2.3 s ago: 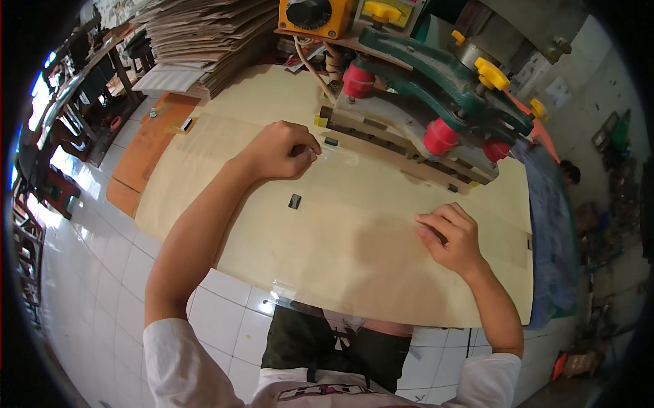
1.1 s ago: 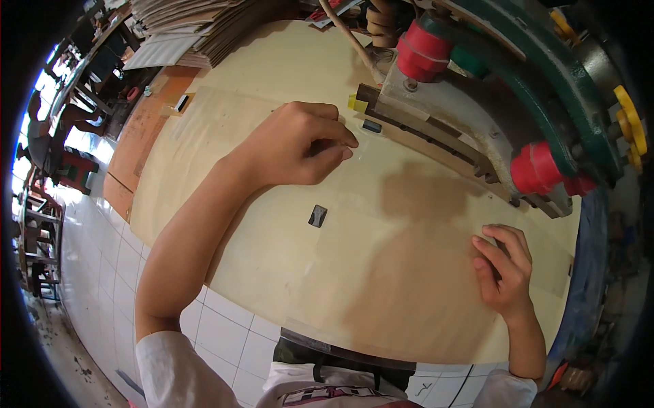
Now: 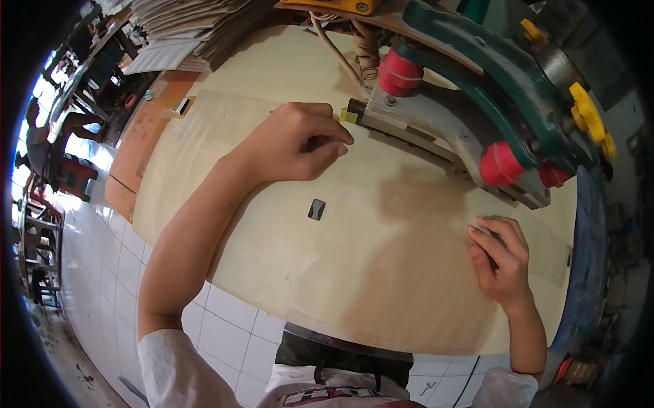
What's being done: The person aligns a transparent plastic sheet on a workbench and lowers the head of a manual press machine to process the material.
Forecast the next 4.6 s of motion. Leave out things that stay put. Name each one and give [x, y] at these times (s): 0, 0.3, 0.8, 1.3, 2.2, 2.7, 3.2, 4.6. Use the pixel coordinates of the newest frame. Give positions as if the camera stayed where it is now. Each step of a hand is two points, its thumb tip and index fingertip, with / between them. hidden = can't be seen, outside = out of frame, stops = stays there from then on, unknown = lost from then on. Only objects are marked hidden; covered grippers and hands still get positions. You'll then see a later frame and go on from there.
transparent plastic sheet: [383, 235] [380, 236] [383, 248] [382, 252] [382, 251] [388, 240] [401, 253] [401, 253]
left hand: [335, 151]/[347, 143] [332, 152]/[344, 142] [328, 147]/[337, 140] [325, 146]/[337, 140] [326, 146]/[334, 140] [317, 138]/[337, 133] [185, 179]/[188, 167] [186, 181]/[189, 171]
right hand: [476, 247]/[474, 231] [475, 247]/[474, 232] [470, 248]/[470, 232] [466, 249]/[468, 234] [466, 247]/[467, 235] [471, 249]/[471, 235] [538, 313]/[544, 301] [546, 309]/[547, 301]

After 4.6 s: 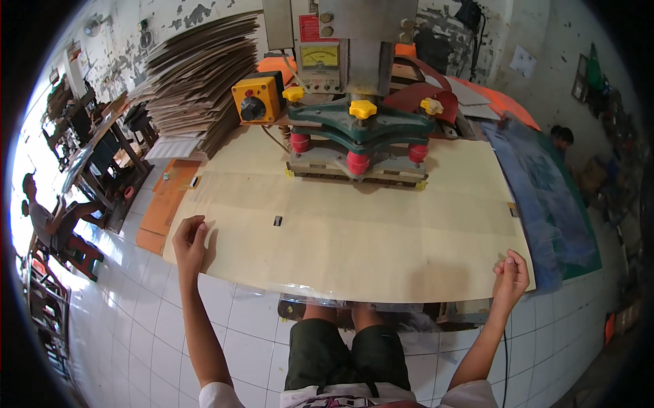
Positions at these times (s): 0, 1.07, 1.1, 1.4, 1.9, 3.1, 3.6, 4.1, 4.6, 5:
transparent plastic sheet: [345, 245] [345, 245] [345, 245] [345, 245] [345, 245] [345, 245] [345, 245] [345, 246] [336, 251] [303, 261]
right hand: [510, 258]/[508, 252] [511, 258]/[509, 253] [511, 258]/[509, 253] [511, 258]/[509, 253] [511, 257]/[509, 252] [505, 242]/[507, 234] [495, 222]/[512, 215] [498, 221]/[505, 216] [474, 299]/[463, 300] [533, 308]/[528, 308]

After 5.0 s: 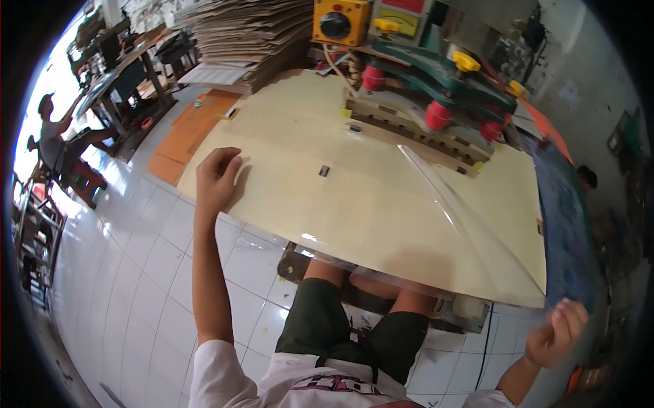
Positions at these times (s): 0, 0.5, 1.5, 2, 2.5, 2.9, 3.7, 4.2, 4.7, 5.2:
transparent plastic sheet: [373, 212] [371, 215] [379, 220] [377, 220] [366, 221] [396, 225] [484, 247] [469, 238] [438, 229] [411, 219]
left hand: [237, 159]/[237, 154] [234, 160]/[233, 155] [230, 159]/[231, 155] [232, 159]/[232, 155] [238, 163]/[238, 156] [294, 174]/[300, 159] [436, 181]/[429, 179] [439, 156]/[409, 168] [380, 131]/[362, 145] [321, 108]/[308, 131]
right hand: [558, 315]/[558, 313] [592, 263]/[598, 256] [462, 220]/[470, 202] [453, 221]/[464, 200] [460, 217]/[462, 211] [520, 238]/[521, 225] [595, 272]/[593, 263] [598, 257]/[589, 264] [571, 273]/[577, 268] [557, 266]/[559, 256]

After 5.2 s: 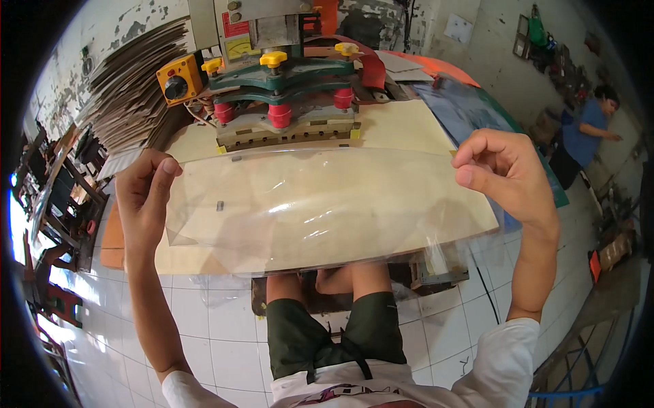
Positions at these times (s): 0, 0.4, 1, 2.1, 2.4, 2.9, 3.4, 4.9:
transparent plastic sheet: [322, 209] [319, 208] [322, 208] [313, 254] [325, 303] [352, 296] [406, 274] [310, 221]
left hand: [169, 158]/[174, 178] [174, 162]/[176, 179] [195, 174]/[195, 186] [274, 225]/[271, 219] [334, 257]/[336, 247] [364, 235]/[374, 202] [408, 269]/[383, 210] [232, 187]/[225, 194]
right hand: [458, 176]/[457, 166] [453, 172]/[447, 158] [436, 150]/[437, 144] [397, 203]/[383, 194] [364, 286]/[336, 291] [419, 248]/[418, 242] [422, 201]/[447, 210] [393, 154]/[392, 154]

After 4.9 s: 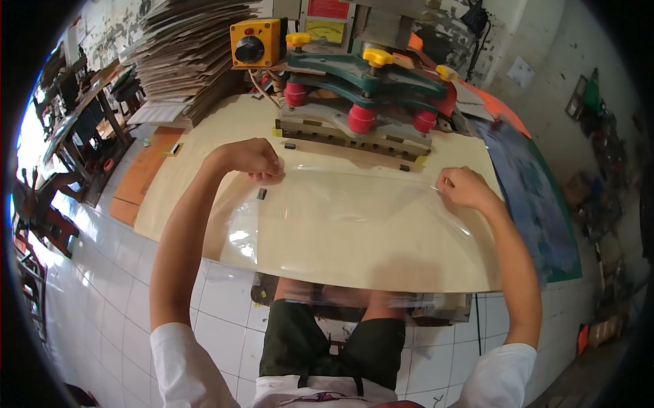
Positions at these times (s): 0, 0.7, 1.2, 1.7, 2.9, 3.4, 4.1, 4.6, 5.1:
transparent plastic sheet: [353, 233] [342, 230] [362, 230] [350, 239] [337, 244] [346, 232] [368, 231] [358, 229] [344, 229]
left hand: [280, 174]/[270, 179] [266, 161]/[252, 161] [263, 150]/[255, 150] [256, 149]/[251, 144] [263, 165]/[263, 153] [253, 170]/[246, 163] [249, 164]/[246, 159] [261, 155]/[254, 149] [260, 156]/[249, 153]
right hand: [449, 188]/[447, 187] [441, 173]/[448, 183] [447, 166]/[461, 146] [467, 157]/[488, 142] [455, 168]/[458, 171] [440, 220]/[434, 192] [465, 177]/[459, 179] [442, 194]/[447, 193] [450, 195]/[454, 192]

